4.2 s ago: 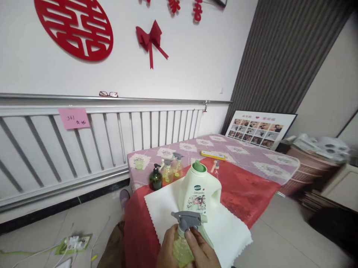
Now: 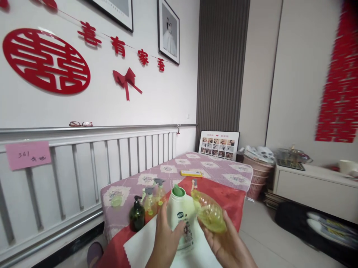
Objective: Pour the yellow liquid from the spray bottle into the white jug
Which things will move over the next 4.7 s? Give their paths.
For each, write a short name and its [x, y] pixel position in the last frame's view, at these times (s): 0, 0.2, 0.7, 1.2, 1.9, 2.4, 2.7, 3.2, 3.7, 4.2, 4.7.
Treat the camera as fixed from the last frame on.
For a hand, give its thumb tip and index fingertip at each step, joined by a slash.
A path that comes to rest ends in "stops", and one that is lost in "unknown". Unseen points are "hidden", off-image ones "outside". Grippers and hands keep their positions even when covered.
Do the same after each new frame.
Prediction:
yellow translucent spray bottle: [210, 212] [208, 198] [202, 185] [199, 180] [198, 178] [198, 176] [198, 175] [198, 173] stops
right hand: [219, 209]/[208, 206] [216, 193]/[211, 193] [210, 179]/[209, 180] [204, 174]/[206, 175] [202, 171]/[204, 168] [203, 169]/[204, 167] [203, 168]/[205, 165] [202, 167]/[206, 163] [203, 166]/[206, 162] stops

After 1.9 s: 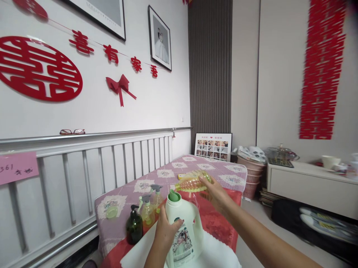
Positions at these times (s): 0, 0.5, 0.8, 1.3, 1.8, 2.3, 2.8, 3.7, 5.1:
yellow translucent spray bottle: [194, 182] [194, 180] [194, 179] [194, 177] [194, 176] [195, 176] [194, 176] [194, 174] [192, 173]
right hand: [198, 175]/[200, 172] [198, 173]/[199, 171] [198, 172]/[200, 168] [197, 171]/[201, 166] [198, 170]/[201, 165] [198, 170]/[202, 164] [199, 169]/[202, 163] [198, 169]/[203, 161] [194, 168]/[198, 159]

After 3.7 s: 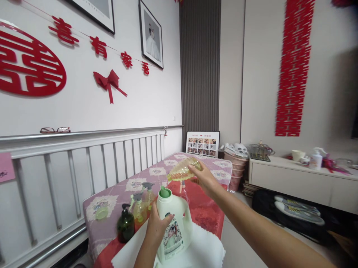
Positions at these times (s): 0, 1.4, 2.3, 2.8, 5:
yellow translucent spray bottle: [184, 170] [182, 169] [177, 171] [176, 174] outside
left hand: [169, 215]/[159, 201] [169, 214]/[159, 200] [169, 214]/[157, 198] [170, 215]/[157, 199] outside
right hand: [188, 164]/[192, 157] [184, 164]/[188, 155] [174, 174]/[176, 156] [175, 177]/[178, 158] outside

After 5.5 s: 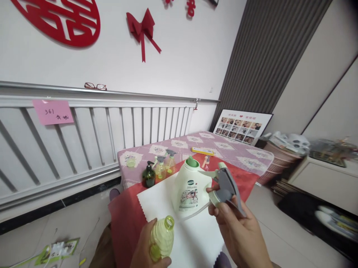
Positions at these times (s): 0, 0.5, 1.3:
yellow translucent spray bottle: [162, 238] [166, 241] [168, 244]
grey trigger spray head: [226, 188] [218, 199] [194, 223]
left hand: [160, 259]/[154, 221] [160, 265]/[158, 224] [161, 267]/[158, 226]
right hand: [218, 200]/[215, 191] [209, 213]/[206, 201] [188, 236]/[184, 222]

